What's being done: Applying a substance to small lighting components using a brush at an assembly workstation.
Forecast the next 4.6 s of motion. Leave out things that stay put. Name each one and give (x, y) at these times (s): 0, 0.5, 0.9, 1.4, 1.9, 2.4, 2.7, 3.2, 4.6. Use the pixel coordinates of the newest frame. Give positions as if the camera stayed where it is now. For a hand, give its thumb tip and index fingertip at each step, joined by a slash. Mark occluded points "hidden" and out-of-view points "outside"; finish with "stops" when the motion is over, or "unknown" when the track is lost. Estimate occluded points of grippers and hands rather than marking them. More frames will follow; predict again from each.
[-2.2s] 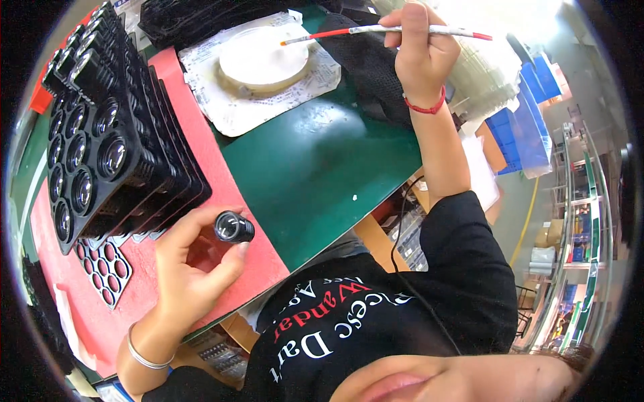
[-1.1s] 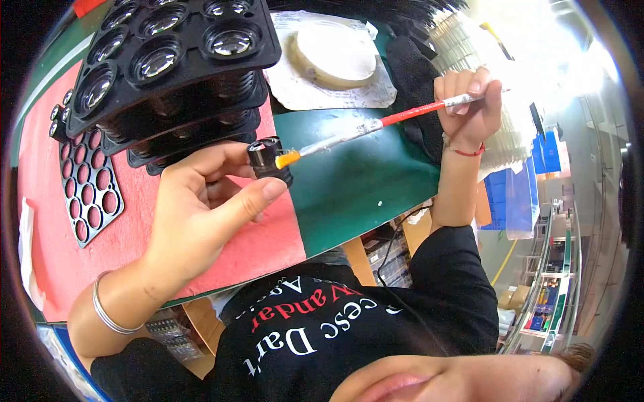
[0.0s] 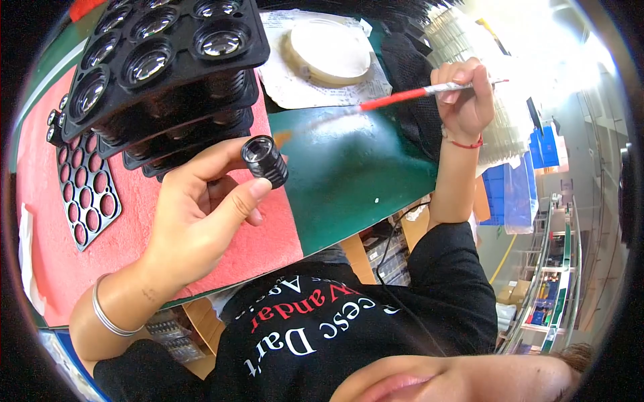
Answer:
red and white paintbrush: (390, 99) (401, 91) (399, 95) (398, 96) (398, 90) (435, 45) (451, 63) (444, 68) (387, 108)
black cylindrical lens barrel: (265, 161) (178, 251) (59, 129) (68, 133) (65, 135) (65, 135) hidden hidden hidden
black cylindrical lens barrel: hidden hidden hidden hidden hidden outside hidden (271, 202) (267, 165)
left hand: (263, 188)/(266, 149) (157, 260)/(164, 232) (58, 143)/(46, 140) (70, 144)/(56, 149) (40, 97)/(36, 101) outside unknown
right hand: (485, 70)/(457, 82) (484, 61)/(462, 75) (480, 61)/(461, 75) (479, 62)/(461, 77) (482, 60)/(462, 74) (490, 55)/(459, 50) (490, 58)/(459, 62) (477, 57)/(446, 64) (490, 78)/(458, 87)

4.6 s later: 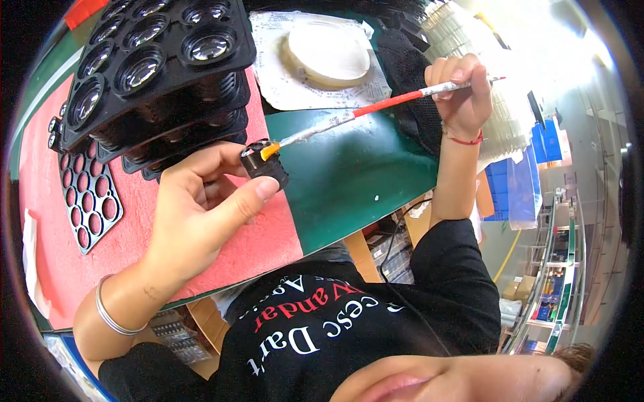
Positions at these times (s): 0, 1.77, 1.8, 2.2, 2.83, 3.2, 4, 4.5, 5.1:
red and white paintbrush: (384, 105) (414, 39) (414, 39) (394, 34) (401, 29) (404, 28) (402, 29) (406, 30) (408, 31)
black cylindrical lens barrel: (265, 165) (278, 188) (278, 189) (279, 190) (279, 190) (280, 195) (44, 168) (54, 155) (56, 159)
left hand: (270, 186)/(261, 167) (280, 212)/(285, 176) (280, 212)/(285, 175) (281, 213)/(284, 178) (281, 214)/(283, 178) (285, 221)/(289, 184) (51, 178)/(49, 168) (61, 162)/(53, 167) (62, 165)/(51, 166)
right hand: (487, 71)/(456, 81) (449, 32)/(426, 36) (447, 32)/(425, 35) (420, 33)/(404, 35) (443, 32)/(418, 30) (450, 30)/(425, 34) (450, 34)/(426, 30) (452, 35)/(427, 31) (447, 32)/(422, 29)

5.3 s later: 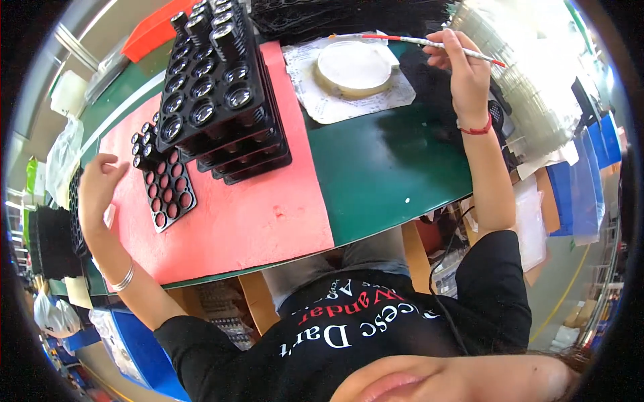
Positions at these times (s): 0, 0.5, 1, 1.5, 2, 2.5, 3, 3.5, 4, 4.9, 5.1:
red and white paintbrush: (421, 41) (420, 41) (445, 56) (438, 63) (438, 65) (439, 66) (426, 110) (399, 124) (397, 118) (419, 127) (418, 137)
black cylindrical lens barrel: (181, 24) (177, 26) (221, 100) (308, 225) (311, 212) (307, 202) (297, 175) (299, 174) (297, 173) (302, 184) (302, 189)
left hand: (127, 162)/(116, 159) (174, 31)/(170, 26) unknown
right hand: (448, 33)/(430, 37) (448, 31)/(428, 36) (469, 36)/(451, 50) (460, 45)/(445, 60) (481, 46)/(456, 63) (478, 46)/(455, 61) (498, 49)/(472, 66) (480, 72)/(451, 86) (470, 67)/(447, 85) (486, 66)/(463, 73) (481, 79)/(462, 78)

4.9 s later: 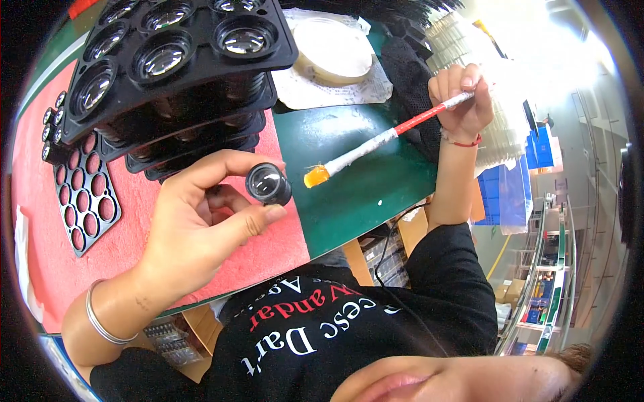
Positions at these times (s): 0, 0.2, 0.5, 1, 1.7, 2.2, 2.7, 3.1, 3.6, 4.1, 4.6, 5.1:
red and white paintbrush: (404, 128) (404, 138) (393, 154) (385, 148) (395, 116) (416, 115) (416, 117) (415, 119) (412, 119) (420, 115) (416, 119) (415, 121)
black cylindrical lens barrel: (268, 185) (267, 191) (266, 205) (267, 206) (268, 198) (275, 207) (275, 207) (274, 207) (274, 205) (261, 262) (68, 146) (81, 139)
left hand: (275, 212)/(272, 171) (280, 223)/(270, 176) (284, 237)/(263, 189) (287, 240)/(259, 194) (278, 220)/(276, 181) (269, 223)/(279, 185) (275, 218)/(285, 185) (275, 216)/(287, 185) (274, 217)/(286, 187) (231, 274)/(253, 253) (70, 166)/(62, 146) (87, 151)/(71, 151)
right hand: (491, 87)/(467, 88) (485, 99)/(466, 92) (477, 110)/(462, 102) (472, 108)/(457, 102) (476, 89)/(459, 84) (488, 85)/(473, 83) (486, 86)/(472, 82) (485, 85)/(471, 83) (483, 84)/(468, 82) stops

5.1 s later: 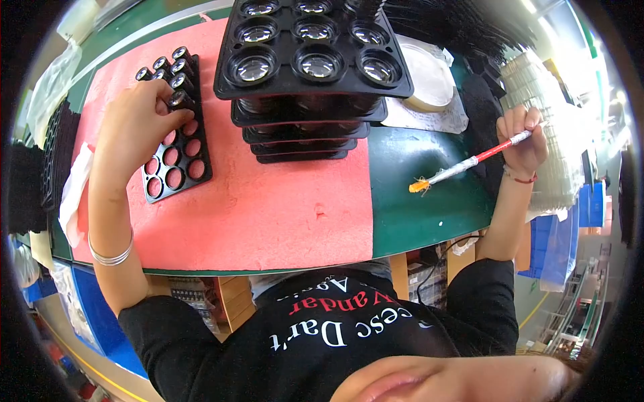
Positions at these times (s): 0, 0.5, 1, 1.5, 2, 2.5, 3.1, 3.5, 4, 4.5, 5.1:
red and white paintbrush: (483, 156) (482, 155) (477, 150) (502, 115) (523, 114) (520, 111) (500, 104) (516, 108) (497, 103) (481, 157) (463, 160)
black cylindrical lens barrel: hidden hidden hidden outside outside (350, 239) (353, 216) (355, 206) (357, 199) (360, 180) (361, 178)
left hand: (182, 115)/(165, 110) (184, 112)/(162, 107) (138, 56)/(132, 58) outside (245, 62)/outside (338, 243)/(362, 219) (348, 230)/(359, 200) (353, 225)/(363, 191) (356, 218)/(363, 186) (361, 201)/(355, 184) (368, 203)/(356, 186)
right hand: (542, 130)/(529, 127) (541, 130)/(528, 127) (542, 125)/(529, 125) (555, 110)/(540, 115) (559, 115)/(536, 112) (551, 110)/(528, 110) (560, 110)/(534, 114) (556, 110)/(528, 112) (558, 109)/(538, 112) (559, 124)/(542, 136) (551, 136)/(529, 139)

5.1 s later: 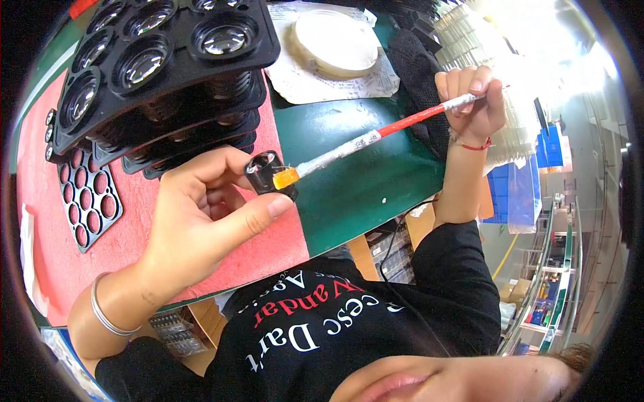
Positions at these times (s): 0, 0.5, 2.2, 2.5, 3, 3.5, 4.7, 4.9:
red and white paintbrush: (397, 126) (394, 123) (387, 120) (391, 119) (403, 100) (402, 101) (390, 107) (392, 106)
left hand: (282, 205)/(267, 186) (282, 206)/(265, 189) (282, 205)/(255, 196) (280, 207)/(260, 189) (282, 209)/(272, 183) (282, 207)/(268, 189) (282, 200)/(266, 182) (280, 202)/(270, 181)
right hand: (504, 86)/(477, 91) (498, 90)/(474, 88) (475, 111)/(471, 101) (479, 112)/(476, 105) (490, 101)/(485, 94) (496, 76)/(474, 74) (484, 82)/(464, 80) (484, 81)/(464, 80)

